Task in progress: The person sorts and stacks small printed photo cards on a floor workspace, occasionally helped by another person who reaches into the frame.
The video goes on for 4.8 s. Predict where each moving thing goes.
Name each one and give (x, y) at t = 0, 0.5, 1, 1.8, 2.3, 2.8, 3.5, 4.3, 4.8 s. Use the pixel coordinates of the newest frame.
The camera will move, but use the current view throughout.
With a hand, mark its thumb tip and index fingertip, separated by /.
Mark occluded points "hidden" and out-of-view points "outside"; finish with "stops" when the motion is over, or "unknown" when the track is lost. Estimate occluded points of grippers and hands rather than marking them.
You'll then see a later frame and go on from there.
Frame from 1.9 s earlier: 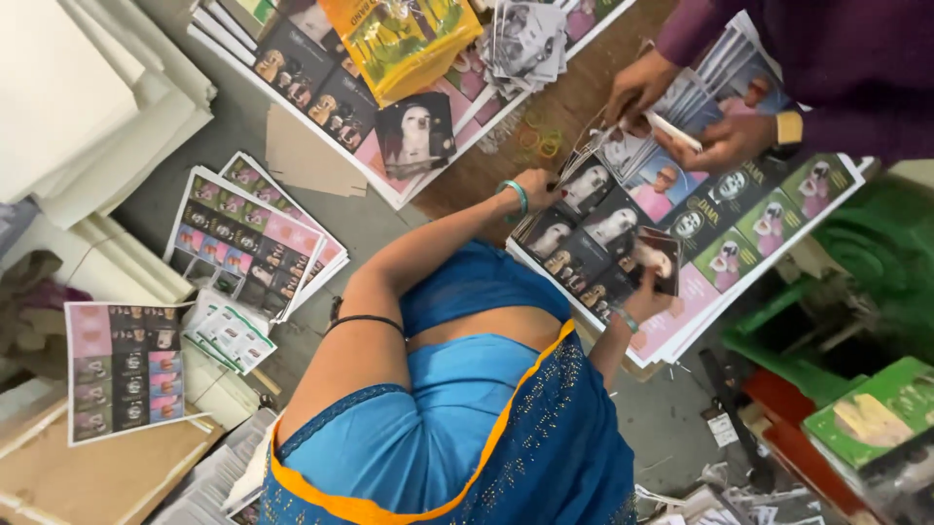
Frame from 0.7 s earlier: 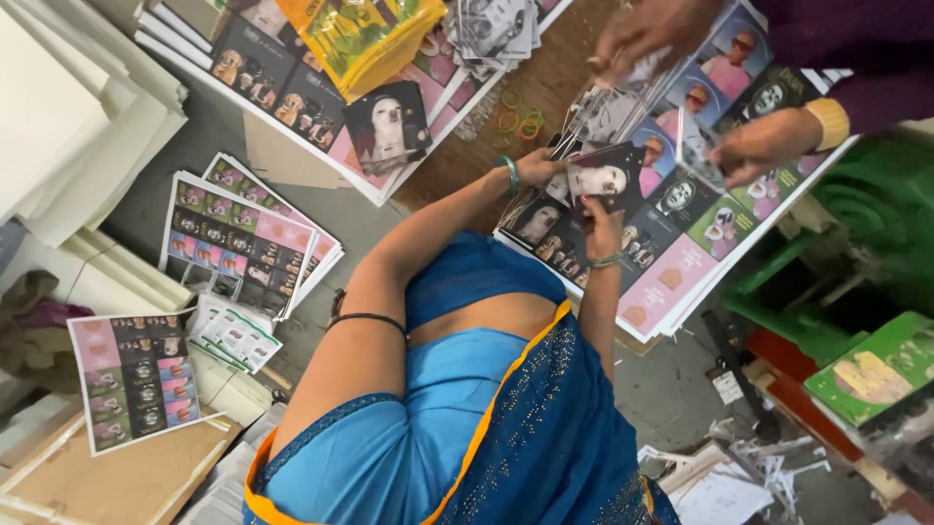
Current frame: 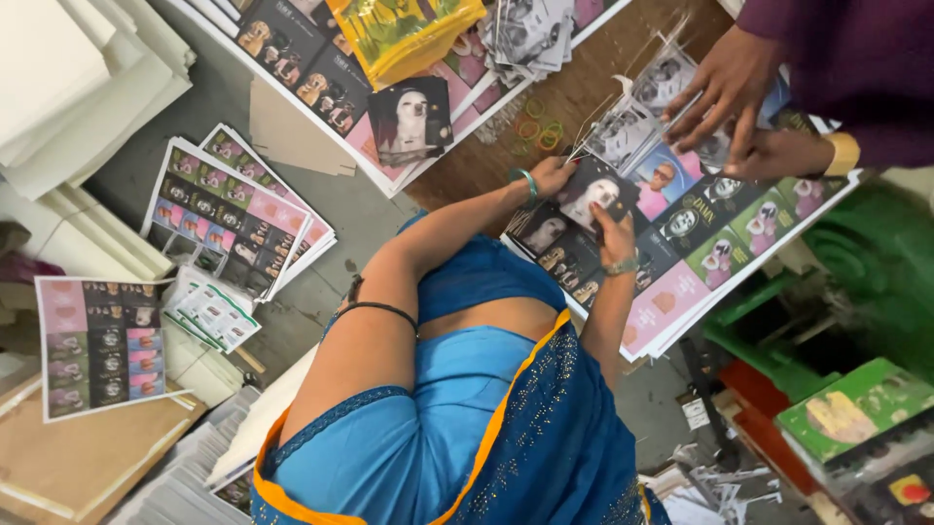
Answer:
stack of black dog photo cards: (598, 197) (636, 252) (620, 246) (620, 230) (602, 232) (588, 234) (633, 255) (619, 246) (630, 250)
single black dog photo card: hidden hidden hidden hidden hidden hidden hidden (539, 212) (534, 142)
left hand: (578, 163)/(579, 174) (548, 151)/(551, 143) (543, 146)/(544, 143) (604, 221)/(609, 189) (601, 228)/(614, 208) (597, 225)/(605, 212) (527, 160)/(529, 147) (528, 196)/(528, 201) (509, 136)/(514, 130)
right hand: (593, 207)/(599, 197) (629, 264)/(641, 278) (612, 246)/(623, 241) (608, 236)/(623, 227) (635, 236)/(621, 224) (637, 243)/(621, 233) (642, 256)/(649, 255) (629, 250)/(649, 251) (638, 251)/(660, 252)

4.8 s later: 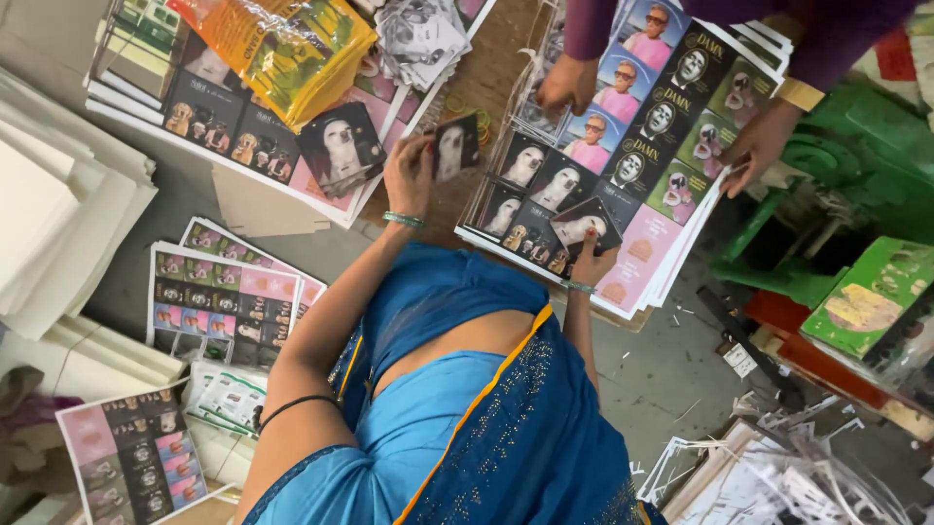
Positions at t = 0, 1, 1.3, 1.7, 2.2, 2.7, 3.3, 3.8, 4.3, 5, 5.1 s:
stack of black dog photo cards: (585, 229) (598, 292) (489, 227) (457, 184) (341, 120) (352, 128) (357, 145) (357, 154) (357, 164) (368, 147) (368, 156)
left hand: (428, 147)/(432, 141) (544, 273)/(563, 261) (452, 232)/(461, 218) (425, 202)/(426, 183) (334, 141)/(322, 137) (326, 126)/(315, 134) (356, 160)/(339, 157) (393, 190)/(355, 147) (379, 174)/(338, 150) (379, 170)/(331, 145) (369, 168)/(338, 150)
right hand: (593, 227)/(616, 223) (596, 295)/(604, 281) (485, 231)/(489, 229) (462, 194)/(460, 180) (376, 124)/(371, 86) (355, 138)/(368, 92) (367, 155)/(367, 132) (400, 184)/(402, 137) (342, 167)/(349, 105) (395, 118)/(383, 102) (380, 129)/(366, 113)

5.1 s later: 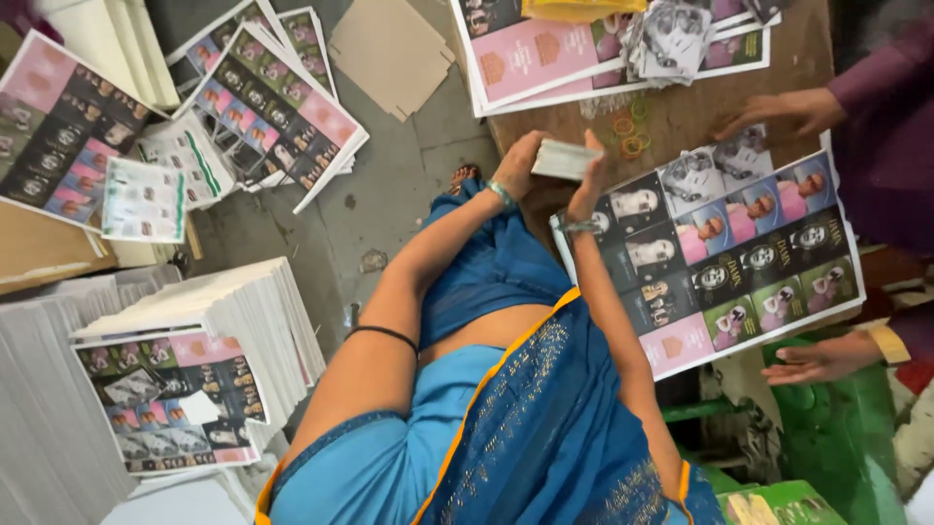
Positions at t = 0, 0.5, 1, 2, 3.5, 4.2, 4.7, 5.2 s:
stack of black dog photo cards: (563, 160) (549, 161) (588, 160) (573, 172) (585, 223) (585, 234) (568, 229) (569, 223)
left hand: (552, 168)/(549, 135) (537, 158)/(548, 138) (579, 152)/(591, 137) (565, 178)/(567, 144) (546, 233)/(570, 201) (547, 246)/(568, 210) (544, 227)/(558, 211) (553, 207)/(564, 199)
right hand: (600, 157)/(592, 132) (535, 171)/(575, 123) (570, 172)/(597, 148) (574, 185)/(596, 151) (601, 248)/(609, 237) (620, 244)/(622, 236) (592, 250)/(600, 244) (591, 243)/(602, 233)

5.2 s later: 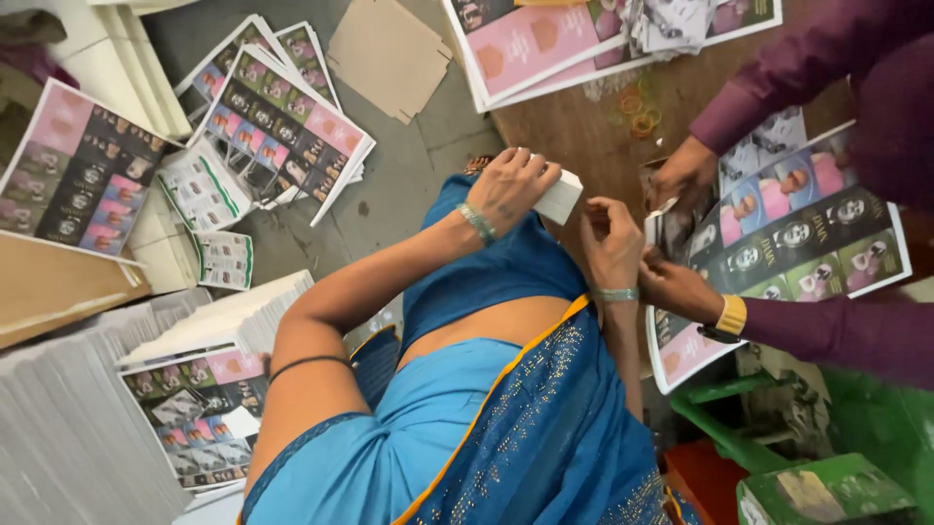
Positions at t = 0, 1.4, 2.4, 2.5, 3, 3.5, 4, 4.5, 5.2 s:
stack of black dog photo cards: (556, 195) (601, 152) (620, 173) (631, 173) (671, 129) (666, 195) (555, 152) (553, 149) (588, 150)
thin rubber band: hidden (647, 205) (698, 273) (710, 268) (725, 234) (670, 248) (561, 207) hidden hidden
left hand: (539, 181)/(549, 170) (575, 151)/(600, 158) (581, 163)/(612, 156) (596, 170)/(621, 153) (661, 149)/(665, 115) (654, 213)/(635, 166) (559, 160)/(551, 150) (533, 143)/(551, 150) (579, 149)/(590, 153)
right hand: (583, 214)/(593, 202) (658, 208)/(654, 208) (734, 289)/(748, 276) (761, 291)/(775, 241) (716, 281)/(798, 165) (658, 281)/(728, 202) (565, 250)/(559, 243) (646, 216)/(622, 190) (589, 186)/(590, 171)

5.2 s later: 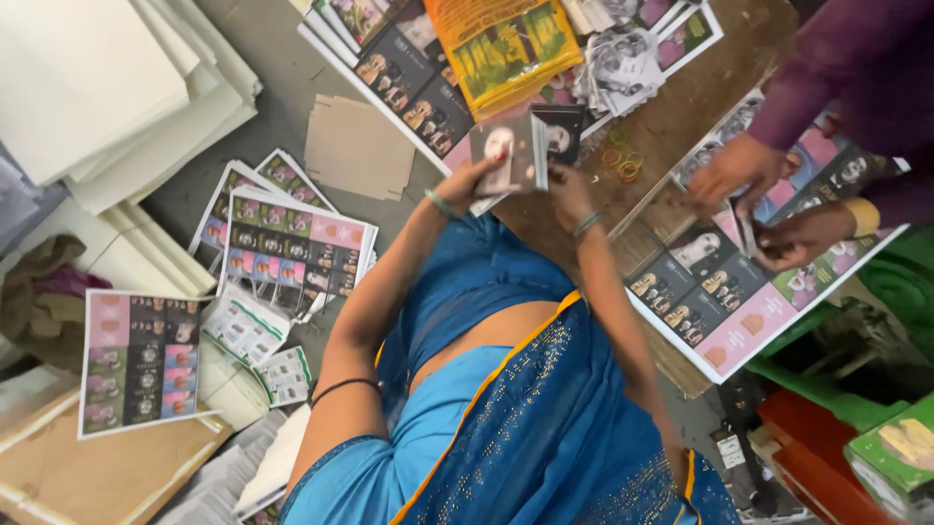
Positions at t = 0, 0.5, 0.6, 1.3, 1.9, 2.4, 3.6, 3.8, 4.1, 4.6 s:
stack of black dog photo cards: (509, 156) (506, 161) (503, 161) (521, 150) (534, 170) (552, 189) (526, 181) (526, 169) (530, 187) (573, 198)
small bunch of black dog photo cards: (559, 134) (544, 143) (544, 145) (572, 205) (580, 204) hidden hidden hidden hidden hidden
small bunch of black dog photo cards: outside outside outside outside outside outside (719, 6) (577, 153) (546, 189) hidden
left hand: (499, 159)/(515, 158) (508, 185)/(482, 138) (506, 186)/(480, 146) (525, 170)/(498, 129) (542, 179)/(527, 159) (540, 197)/(515, 179) (514, 182)/(506, 167) (516, 174)/(509, 166) (523, 200)/(507, 176) (551, 223)/(563, 170)
right hand: (534, 184)/(530, 171) (553, 167)/(573, 140) (549, 163)/(580, 131) (575, 212)/(593, 205) (595, 191)/(603, 161) (584, 151)/(593, 128) (735, 36)/(762, 18) (616, 158)/(633, 143) (555, 187)/(586, 171) (556, 222)/(581, 184)

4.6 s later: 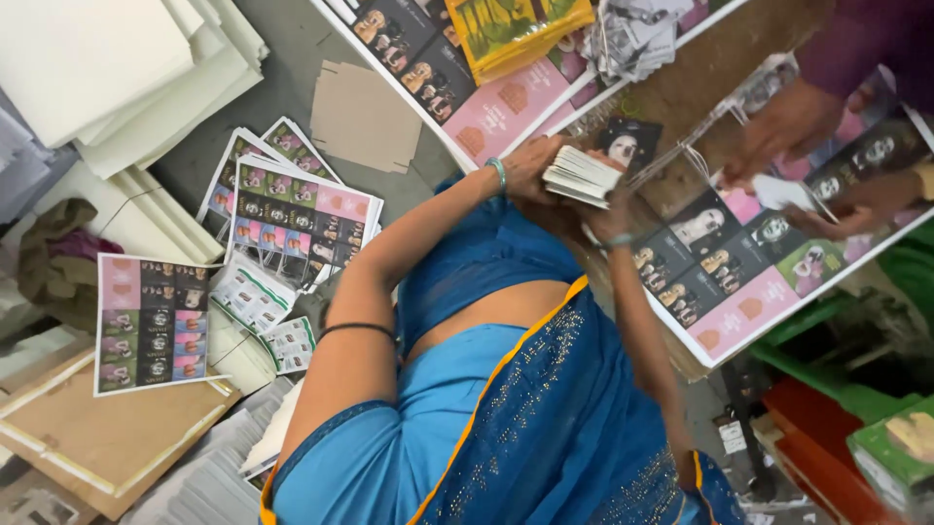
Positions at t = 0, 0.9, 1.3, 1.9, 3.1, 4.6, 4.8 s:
stack of black dog photo cards: (582, 176) (566, 168) (602, 171) (596, 168) (540, 141) stops
thin bunch of black dog photo cards: (628, 146) (628, 146) (628, 146) (644, 140) (622, 173) hidden hidden
left hand: (558, 201)/(573, 147) (558, 193)/(578, 135) (595, 159)/(601, 144) (578, 159)/(595, 140) (547, 147)/(505, 94) (533, 169)/(523, 111) (527, 162)/(526, 119)
right hand: (563, 201)/(591, 162) (540, 188)/(585, 131) (575, 184)/(613, 156) (640, 142)/(661, 111) (650, 178)/(672, 147) (529, 173)/(578, 110) (528, 172)/(572, 107)

